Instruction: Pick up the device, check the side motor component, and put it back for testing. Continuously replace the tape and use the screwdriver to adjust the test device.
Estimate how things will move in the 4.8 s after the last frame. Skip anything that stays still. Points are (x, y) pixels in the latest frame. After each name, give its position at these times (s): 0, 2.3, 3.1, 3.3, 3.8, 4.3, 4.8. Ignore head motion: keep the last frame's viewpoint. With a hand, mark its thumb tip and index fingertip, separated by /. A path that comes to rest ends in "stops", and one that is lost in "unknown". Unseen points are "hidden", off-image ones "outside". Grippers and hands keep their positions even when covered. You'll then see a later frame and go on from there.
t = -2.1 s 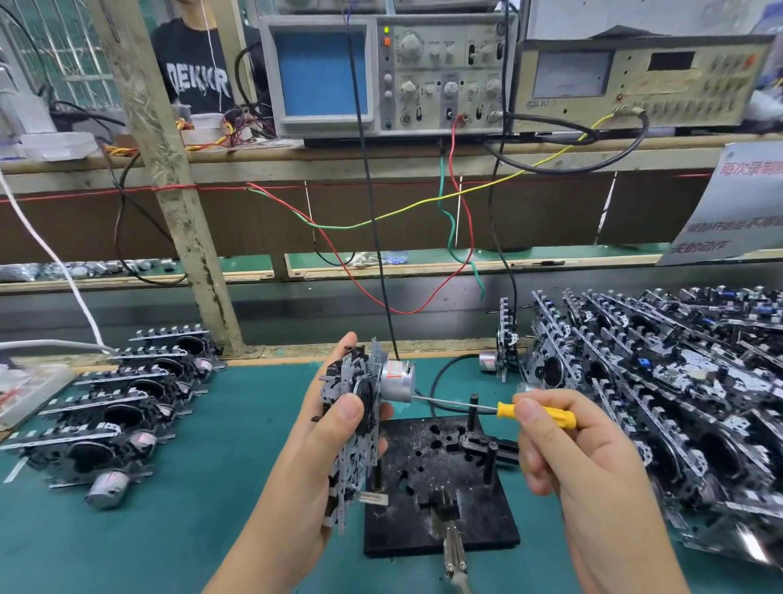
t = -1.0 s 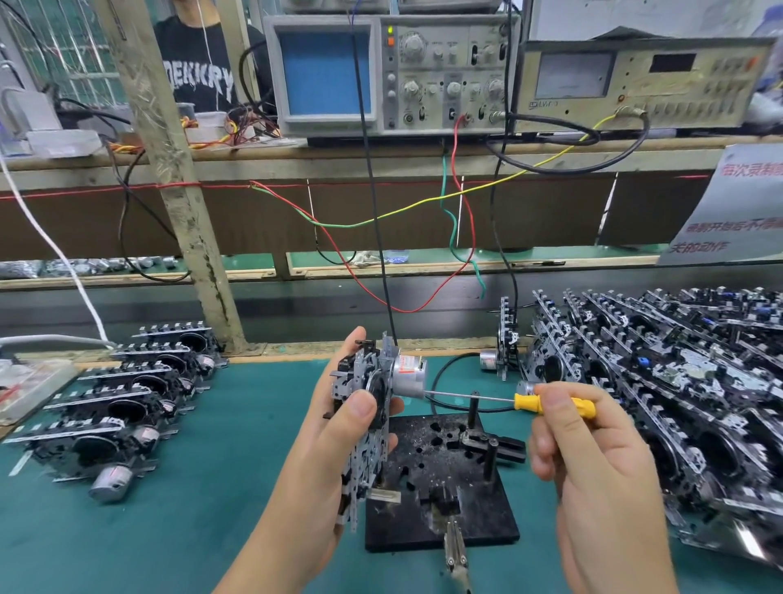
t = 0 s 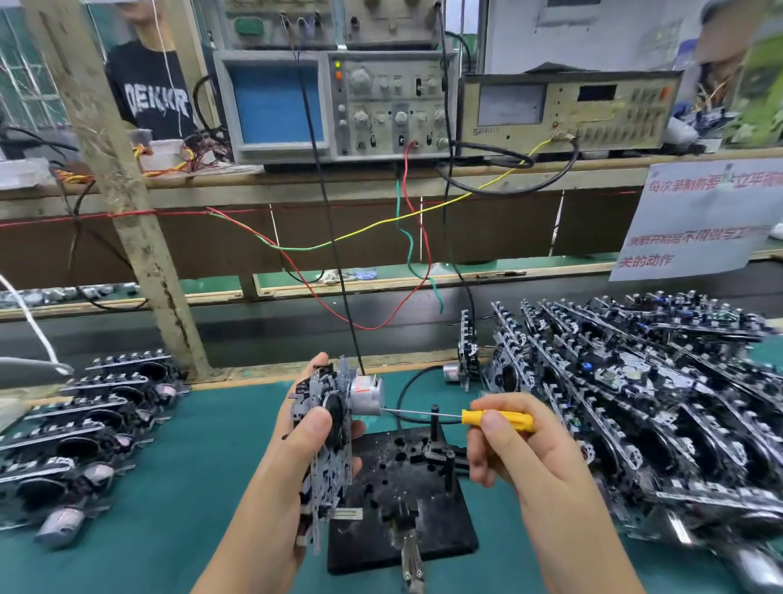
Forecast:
yellow-handled screwdriver: (472, 418) (487, 413) (499, 418) (463, 409) (442, 396) stops
cassette deck mechanism with motor: (329, 447) (337, 444) (416, 450) (419, 450) (392, 453) stops
black cassette tape with blue label: hidden hidden (417, 409) (416, 417) (389, 416) stops
left hand: (335, 427)/(341, 365) (347, 385)/(341, 358) (439, 475)/(422, 379) (442, 477)/(424, 378) (362, 505)/(356, 377) (360, 497)/(349, 369) (359, 496)/(350, 373)
right hand: (492, 424)/(470, 418) (498, 407)/(490, 422) (463, 442)/(454, 417) (452, 470)/(434, 416) (439, 470)/(447, 410) stops

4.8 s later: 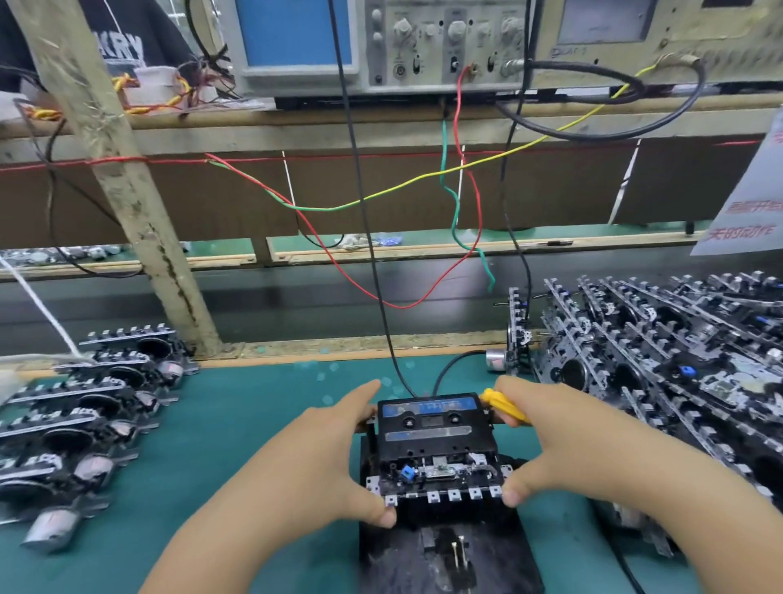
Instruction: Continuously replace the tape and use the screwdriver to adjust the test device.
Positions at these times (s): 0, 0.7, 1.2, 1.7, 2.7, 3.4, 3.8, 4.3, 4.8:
yellow-handled screwdriver: (504, 405) (509, 405) (512, 406) (514, 407) (512, 408) (503, 400) (501, 405) (509, 410) (544, 445)
left hand: (396, 521)/(383, 366) (395, 520)/(382, 371) (394, 521)/(380, 374) (392, 518)/(380, 371) (396, 516)/(382, 371) (393, 514)/(379, 368) (393, 505)/(376, 372) (386, 516)/(373, 390) (395, 540)/(404, 439)
right hand: (493, 500)/(512, 425) (495, 504)/(505, 428) (497, 506)/(508, 433) (495, 503)/(506, 430) (495, 505)/(517, 432) (496, 495)/(510, 422) (496, 496)/(507, 421) (496, 498)/(501, 427) (525, 491)/(483, 437)

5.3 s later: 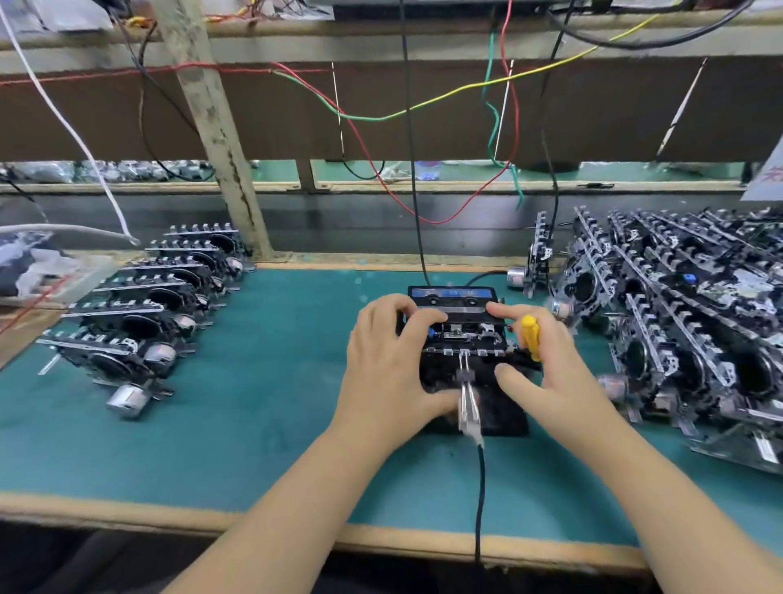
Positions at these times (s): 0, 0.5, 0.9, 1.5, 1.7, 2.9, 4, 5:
metal test probe with cable: (469, 407) (464, 376) (465, 376) (462, 372) (461, 372) (459, 370) (463, 374) (466, 428)
left hand: (464, 391)/(440, 319) (467, 382)/(446, 323) (475, 379)/(444, 315) (472, 383)/(445, 315) (472, 386)/(451, 323) (472, 384)/(449, 325) (473, 382)/(448, 322) (471, 319)/(459, 266)
right hand: (499, 369)/(487, 311) (479, 377)/(489, 306) (478, 373)/(491, 307) (480, 367)/(494, 303) (480, 369)/(494, 308) (480, 367)/(497, 311) (481, 357)/(495, 311) (490, 368)/(505, 335)

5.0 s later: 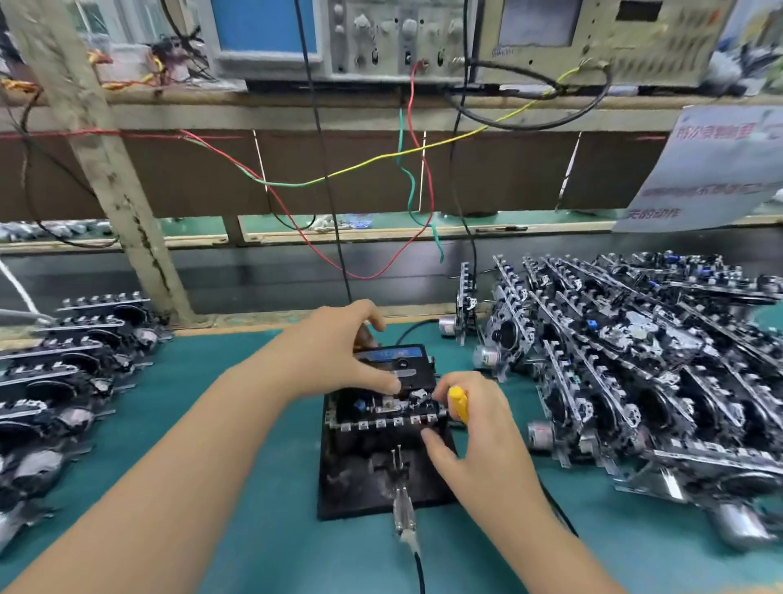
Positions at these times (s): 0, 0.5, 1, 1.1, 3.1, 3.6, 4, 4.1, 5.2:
yellow-handled screwdriver: (459, 404) (424, 403) (484, 316) (577, 291) hidden (118, 416) (214, 388) (296, 347) (437, 333)
cassette deck mechanism with motor: (385, 407) (380, 397) (419, 339) (486, 336) hidden hidden hidden hidden hidden
black cassette tape with blue label: (394, 365) (284, 409) (265, 422) stops
cassette deck mechanism with motor: outside outside outside outside outside (44, 455) (124, 419) (217, 374) (382, 396)
left hand: (402, 384)/(387, 329) (275, 419)/(281, 380) (396, 359)/(364, 297) (470, 350)/(422, 280) unknown
right hand: (426, 433)/(435, 400) (410, 425)/(402, 386) (437, 360)/(467, 346) (503, 333)/(555, 319) unknown

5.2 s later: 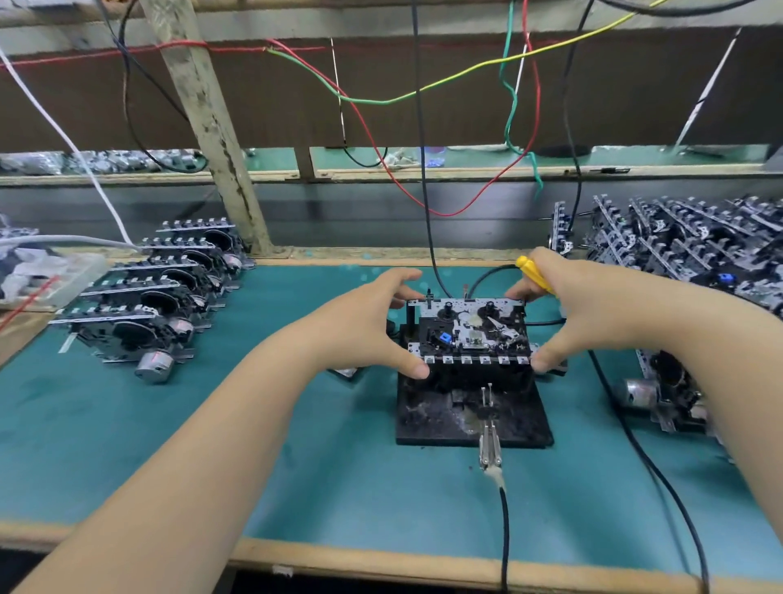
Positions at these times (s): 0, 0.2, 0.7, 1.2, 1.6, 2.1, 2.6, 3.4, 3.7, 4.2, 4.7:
yellow-handled screwdriver: (533, 273) (539, 278) (545, 282) (556, 287) (563, 256) (602, 237) (618, 268) (585, 274) (539, 278) (545, 252) (574, 253)
black cassette tape with blue label: (346, 370) (368, 338) (482, 303) (486, 315) (488, 287) (488, 278) (474, 337) (482, 359) (492, 365) (497, 363) (456, 299)
cassette deck mechanism with motor: (471, 333) (470, 333) (480, 345) (479, 390) stops
left hand: (426, 370)/(416, 268) (387, 381)/(350, 296) (448, 319)/(466, 289) (460, 320)/(469, 313) (455, 298)/(456, 262) (421, 269)/(418, 243) (416, 302)/(391, 273) (427, 306)/(398, 273) (443, 308)/(410, 272) (435, 304)/(400, 269) (397, 275)/(379, 256)
right hand: (528, 370)/(523, 290) (523, 370)/(518, 286) (521, 371)/(523, 291) (503, 285)/(523, 290) (508, 264)/(537, 255) (531, 262)/(578, 235) (651, 212)/(613, 254) (549, 246)/(546, 282) (501, 265)/(507, 290) (509, 238)/(523, 273) (508, 274)/(548, 262)

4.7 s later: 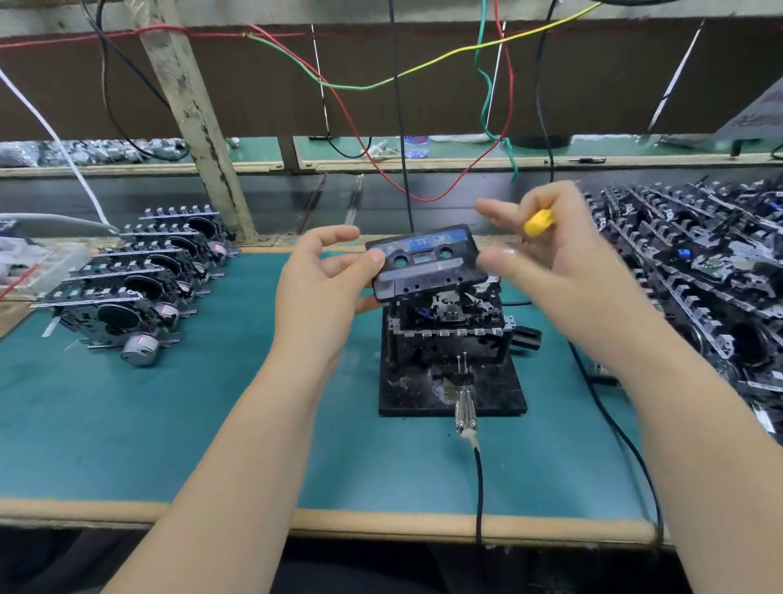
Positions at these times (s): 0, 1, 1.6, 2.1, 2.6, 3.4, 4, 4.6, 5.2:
yellow-handled screwdriver: (538, 224) (519, 269) (520, 276) (521, 278) (547, 281) (554, 304) (552, 308) stops
black cassette tape with blue label: (426, 262) (448, 286) stops
metal test probe with cable: (465, 410) (465, 410) (465, 410) (464, 355) (463, 349) (465, 353) stops
left hand: (377, 253)/(359, 235) (434, 340)/(439, 253) (450, 392)/(446, 297) (468, 365)/(453, 302) (473, 355)/(456, 294) stops
right hand: (479, 246)/(516, 234) (483, 282)/(508, 270) (482, 281)/(508, 275) (482, 281)/(506, 279) (510, 270)/(522, 286) (525, 293)/(513, 302) (522, 293)/(512, 304) (522, 300)/(513, 305) (518, 305)/(509, 302)

